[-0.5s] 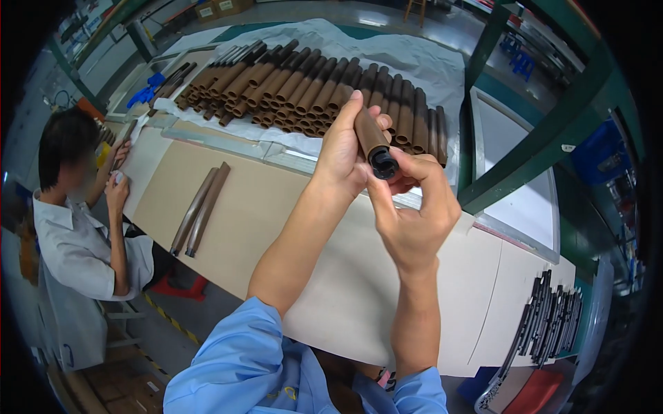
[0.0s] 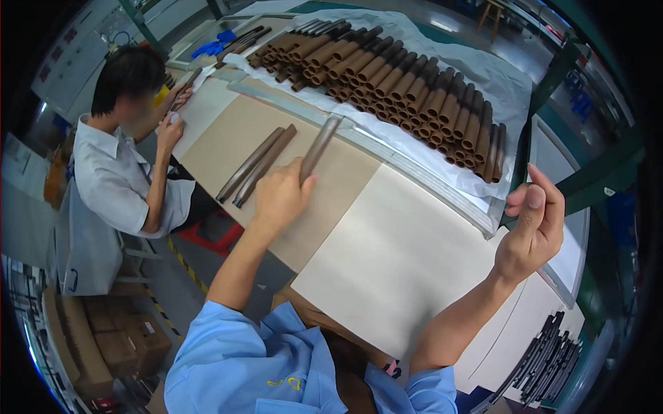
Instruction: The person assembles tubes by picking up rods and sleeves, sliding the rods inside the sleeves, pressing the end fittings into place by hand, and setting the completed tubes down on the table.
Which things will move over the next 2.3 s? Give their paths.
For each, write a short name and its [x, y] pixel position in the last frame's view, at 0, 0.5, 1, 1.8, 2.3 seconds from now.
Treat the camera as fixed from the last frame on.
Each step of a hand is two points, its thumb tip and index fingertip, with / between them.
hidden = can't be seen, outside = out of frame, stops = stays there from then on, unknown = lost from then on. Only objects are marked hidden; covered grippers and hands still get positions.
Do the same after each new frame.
brown tube with black end fitting: [314, 157] [267, 161] [275, 191] [326, 217] [326, 217]
left hand: [314, 178]/[300, 162] [273, 171]/[257, 151] [306, 173]/[294, 145] [486, 397]/[512, 388] [501, 397]/[524, 386]
right hand: [532, 185]/[530, 170] [474, 280]/[486, 276] [454, 385]/[463, 387] [559, 367]/[567, 375] [559, 368]/[567, 374]

